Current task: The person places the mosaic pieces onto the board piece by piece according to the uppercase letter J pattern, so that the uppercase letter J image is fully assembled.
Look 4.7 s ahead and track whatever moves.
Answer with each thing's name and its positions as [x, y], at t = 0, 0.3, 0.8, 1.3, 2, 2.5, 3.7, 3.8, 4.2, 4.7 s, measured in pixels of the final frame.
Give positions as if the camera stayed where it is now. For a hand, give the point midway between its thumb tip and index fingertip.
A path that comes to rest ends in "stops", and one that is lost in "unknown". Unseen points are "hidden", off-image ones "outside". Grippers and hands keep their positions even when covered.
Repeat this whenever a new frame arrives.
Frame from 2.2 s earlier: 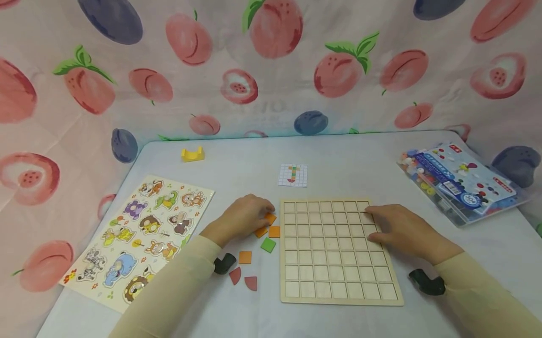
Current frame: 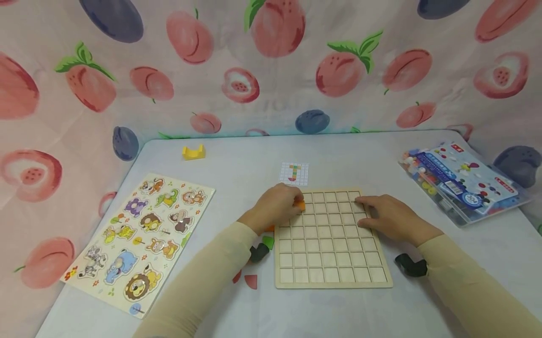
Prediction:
left hand: [303, 205] [307, 206] [309, 207] [311, 207] [303, 200] [287, 199] [250, 218] [250, 219] [251, 226] [247, 229]

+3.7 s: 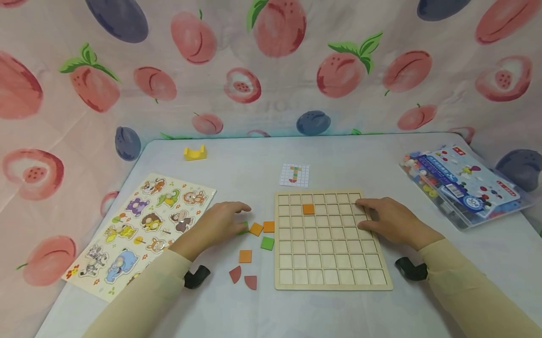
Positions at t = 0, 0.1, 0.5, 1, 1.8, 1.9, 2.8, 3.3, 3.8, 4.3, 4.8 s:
green square tile: [245, 226] [245, 226] [243, 227] [242, 229] [241, 229] [241, 229] [264, 211] [284, 210] [298, 211] [312, 210] [318, 210]
left hand: [250, 219] [250, 220] [251, 227] [247, 230] [240, 228] [241, 228] [263, 211] [283, 209] [297, 210] [312, 209] [319, 207]

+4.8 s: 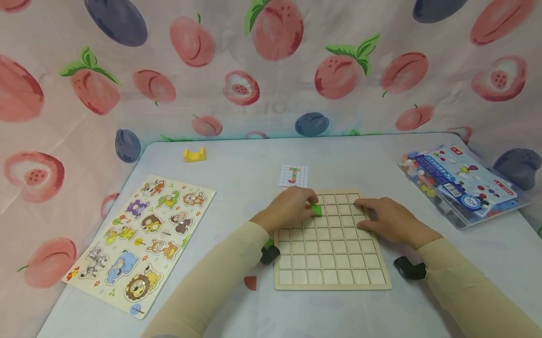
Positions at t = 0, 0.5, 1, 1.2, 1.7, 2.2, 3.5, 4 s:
left hand: [318, 208] [319, 209] [320, 207] [319, 207] [320, 207] [320, 208] [282, 207] [271, 217]

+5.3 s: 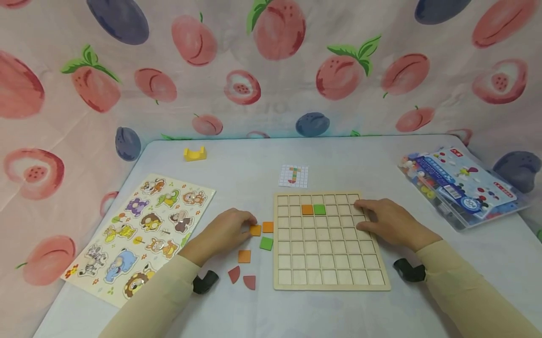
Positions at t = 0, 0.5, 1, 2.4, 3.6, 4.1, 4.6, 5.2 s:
orange square tile: [255, 230] [254, 229] [252, 230] [270, 215] [315, 211] [325, 210] [330, 210] [332, 209]
left hand: [255, 229] [256, 228] [254, 230] [270, 215] [315, 209] [325, 208] [330, 207] [332, 208]

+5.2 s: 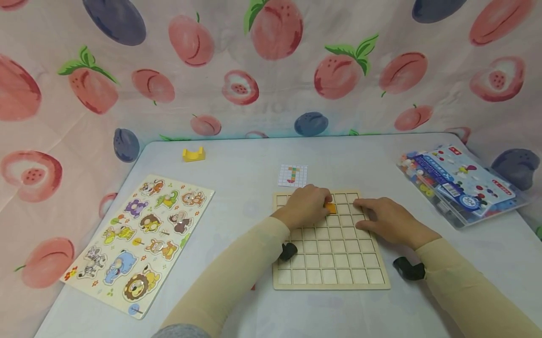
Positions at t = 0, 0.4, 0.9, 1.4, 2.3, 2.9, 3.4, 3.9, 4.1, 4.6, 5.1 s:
orange square tile: [268, 228] [268, 228] [268, 228] [268, 228] [268, 228] [268, 228] [268, 228] [268, 227] [268, 225] [266, 222] [274, 214]
left hand: [331, 207] [331, 207] [331, 207] [321, 202] [288, 207] [267, 217] [267, 223] [267, 226] [266, 225] [265, 220] [273, 212]

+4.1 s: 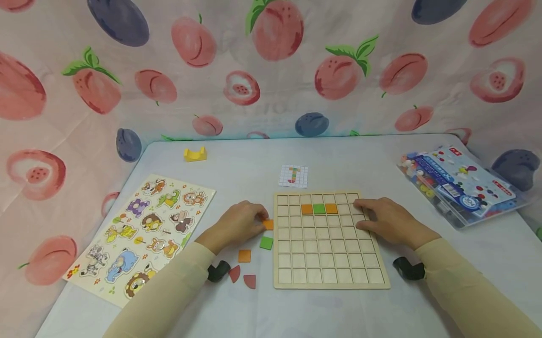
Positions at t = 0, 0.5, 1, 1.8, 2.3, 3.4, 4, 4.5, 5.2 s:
orange square tile: [268, 224] [267, 221] [275, 214] [307, 217] [317, 220] [322, 220] stops
left hand: [267, 224] [266, 220] [274, 212] [309, 217] [320, 217] stops

